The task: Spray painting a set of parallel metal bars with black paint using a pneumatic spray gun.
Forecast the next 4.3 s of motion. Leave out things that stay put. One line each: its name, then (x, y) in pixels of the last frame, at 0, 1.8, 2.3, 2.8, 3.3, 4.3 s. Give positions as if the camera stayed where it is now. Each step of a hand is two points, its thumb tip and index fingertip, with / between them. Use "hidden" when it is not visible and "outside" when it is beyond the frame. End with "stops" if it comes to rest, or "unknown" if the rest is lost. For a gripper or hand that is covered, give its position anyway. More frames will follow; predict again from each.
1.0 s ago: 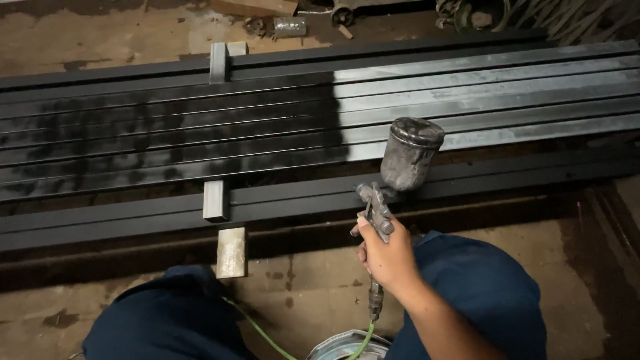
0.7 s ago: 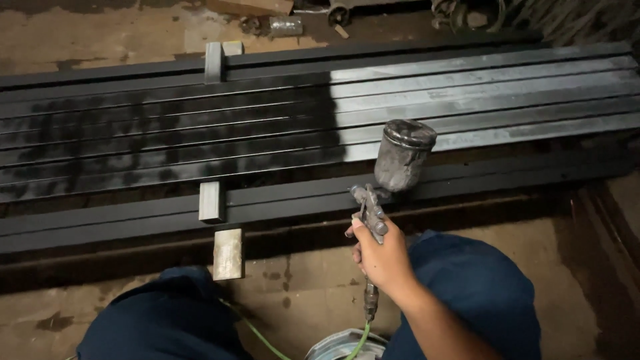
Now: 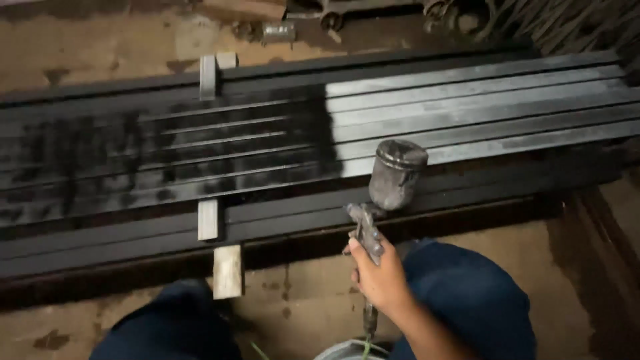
pneumatic spray gun with paint cup: (380, 203) (414, 184) (422, 187) (422, 181) stops
green air hose: (260, 351) outside (327, 357) outside stops
left hand: (46, 308)/(66, 284) outside outside/(313, 324) (301, 354)/(305, 337) outside/(298, 356) outside/(303, 353)
right hand: (353, 239)/(349, 251) (381, 214)/(374, 229) (395, 223)/(386, 218) (388, 211)/(388, 215) stops

